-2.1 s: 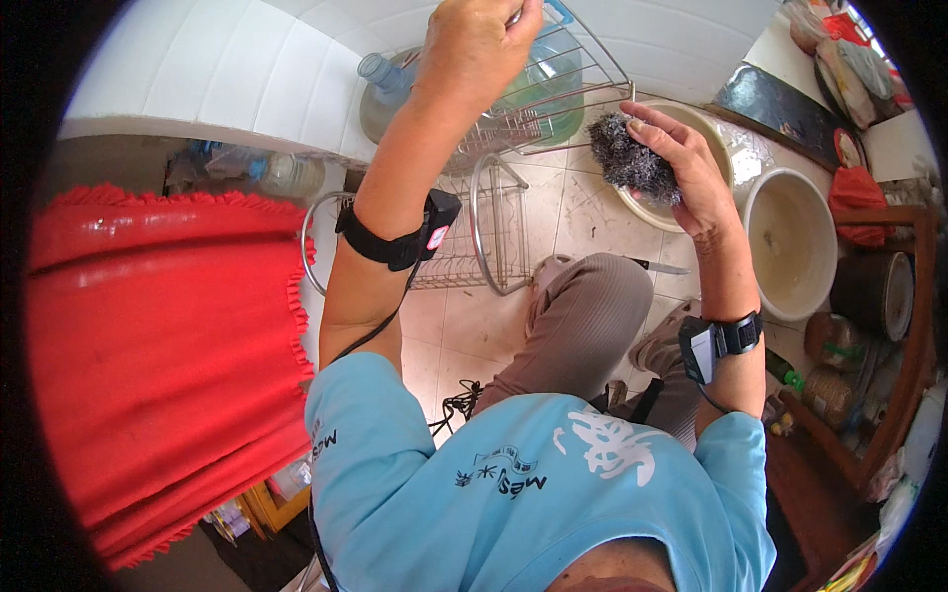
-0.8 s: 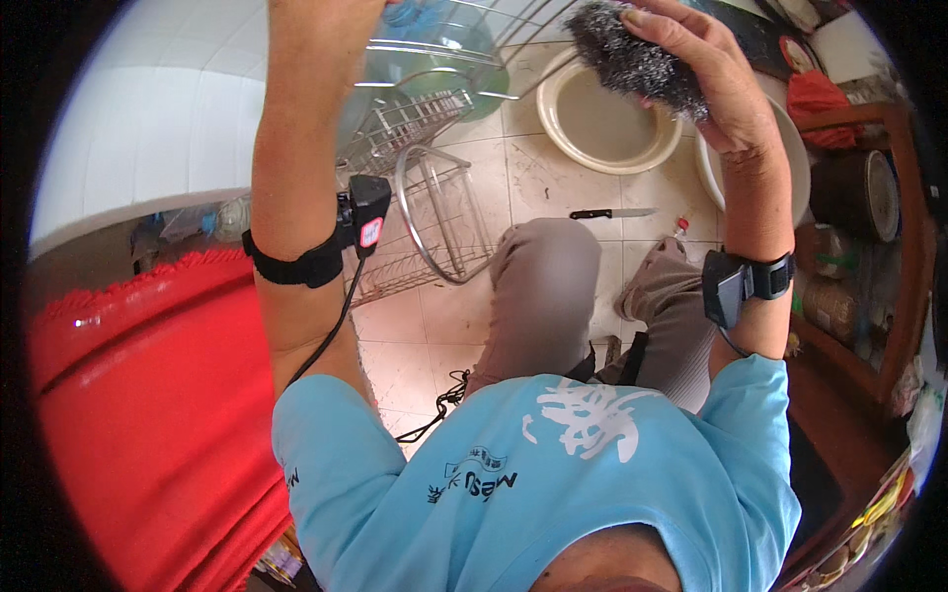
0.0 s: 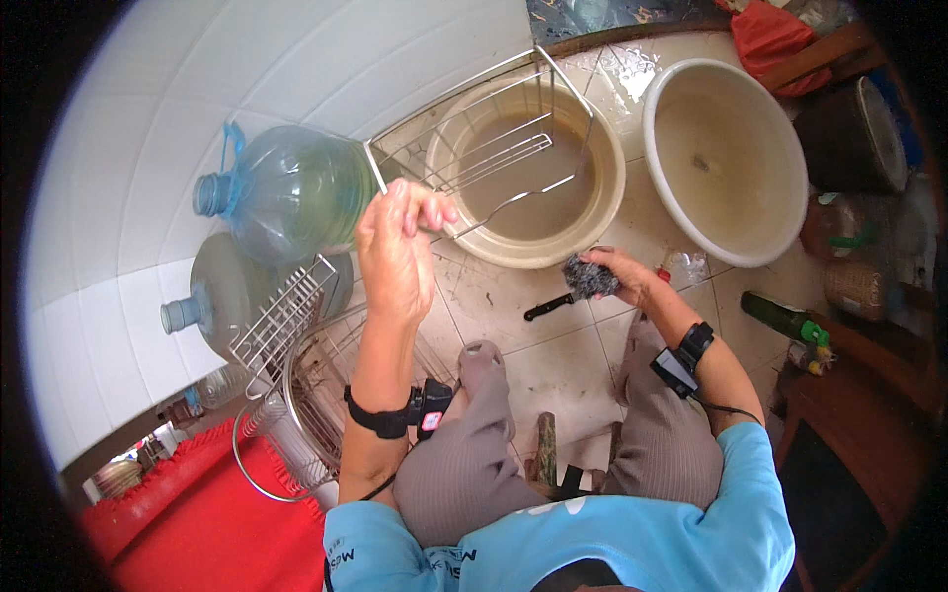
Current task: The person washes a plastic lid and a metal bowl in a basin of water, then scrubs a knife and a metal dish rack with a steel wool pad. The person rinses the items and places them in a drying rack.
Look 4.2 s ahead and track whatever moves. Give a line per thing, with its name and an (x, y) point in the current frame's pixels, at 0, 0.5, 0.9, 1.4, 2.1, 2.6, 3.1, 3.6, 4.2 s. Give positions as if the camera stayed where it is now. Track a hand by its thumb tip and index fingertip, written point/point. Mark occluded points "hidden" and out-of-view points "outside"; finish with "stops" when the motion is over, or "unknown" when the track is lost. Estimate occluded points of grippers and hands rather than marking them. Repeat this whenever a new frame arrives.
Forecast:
small metal wire rack with hooks: (481, 148) (475, 160) (519, 180) (581, 238) (594, 219) (567, 229) (576, 229) (573, 243) (562, 280)
steel wool pad: (590, 275) (582, 235) (596, 198) (675, 218) (537, 208) (606, 189) (621, 197) (638, 235) (603, 278)
beige plastic basin of murky water: (526, 170) (517, 155) (512, 137) (511, 147) stops
left hand: (395, 179)/(402, 226) (381, 210)/(390, 263) (432, 213)/(437, 269) (525, 258)/(520, 305) (543, 255)/(543, 285) (530, 250)/(533, 285) (564, 231)/(545, 209) (559, 276)/(554, 268) (537, 298)/(540, 297)
right hand: (583, 251)/(575, 258) (575, 213)/(575, 219) (587, 176)/(587, 181) (689, 194)/(681, 174) (560, 241)/(539, 210) (609, 205)/(605, 184) (619, 225)/(614, 204) (634, 240)/(636, 220) (614, 284)/(606, 276)

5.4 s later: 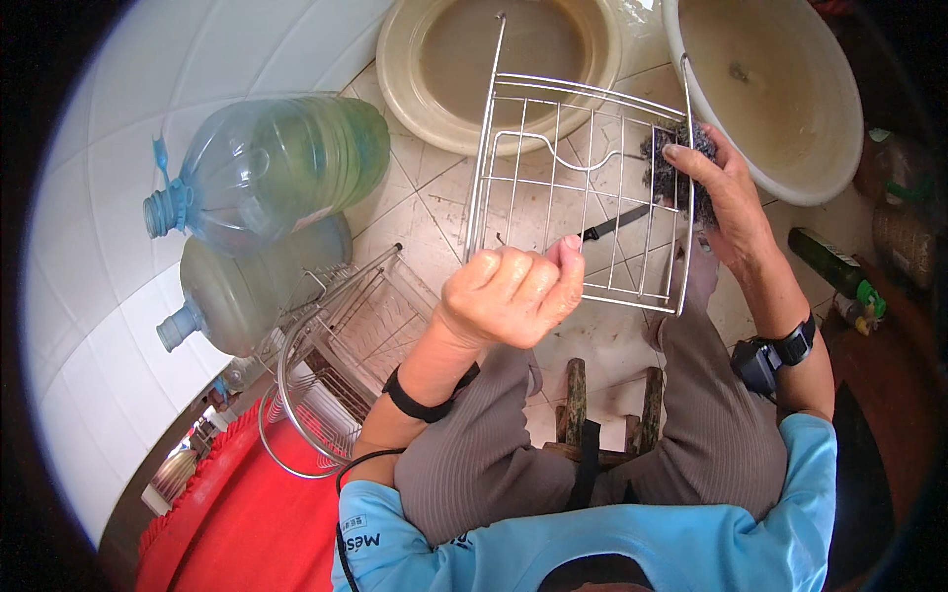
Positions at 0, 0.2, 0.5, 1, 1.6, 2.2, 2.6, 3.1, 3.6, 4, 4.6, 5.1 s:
small metal wire rack with hooks: (581, 189) (598, 166) (573, 195) (551, 170) (516, 161) (533, 153) (525, 162) (540, 170) (573, 193) (605, 223) (574, 209) (536, 179)
steel wool pad: (681, 170) (694, 141) (669, 130) (596, 127) (562, 193) (513, 207) (602, 116) (579, 132) (633, 108) (612, 99) (559, 131) (587, 167)
left hand: (555, 244)/(570, 242) (562, 263)/(584, 218) (505, 191)/(450, 95) (512, 185)/(501, 134) (465, 151)/(457, 139) (465, 147)/(462, 135) (496, 180)/(480, 167) (519, 210)/(509, 188) (553, 224)/(463, 115) (567, 234)/(577, 157) (555, 201)/(559, 144) (490, 174)/(495, 121)
right hand: (678, 147)/(674, 134) (688, 124)/(687, 103) (668, 123)/(661, 91) (610, 150)/(598, 103) (567, 199)/(539, 166) (550, 236)/(504, 225) (606, 147)/(589, 105) (589, 174)/(554, 134) (621, 134)/(621, 99) (598, 119)/(592, 85) (576, 190)/(553, 152) (600, 216)/(578, 190)

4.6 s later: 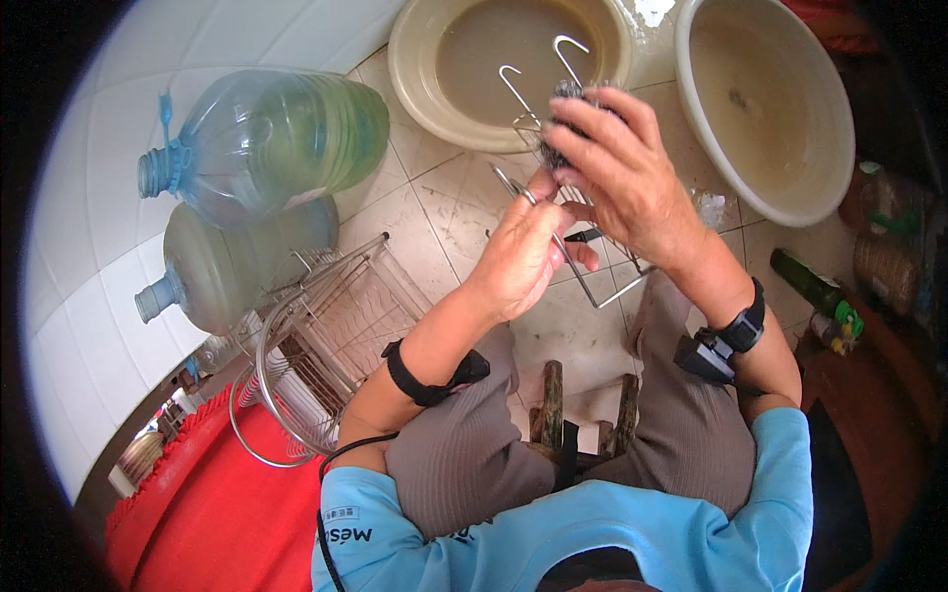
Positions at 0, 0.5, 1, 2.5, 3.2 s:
small metal wire rack with hooks: (575, 207) (542, 175) (541, 125) (535, 150) (527, 189)
steel wool pad: (570, 130) (591, 169) (659, 159) (606, 93) (576, 78)
left hand: (559, 197)/(565, 144) (499, 164)/(506, 115) (589, 217)/(579, 129) (447, 114)/(507, 115) (408, 136)/(479, 129)
right hand: (579, 189)/(564, 149) (598, 217)/(581, 190) (624, 185)/(647, 120) (602, 119)/(597, 66) (574, 132)/(557, 95)

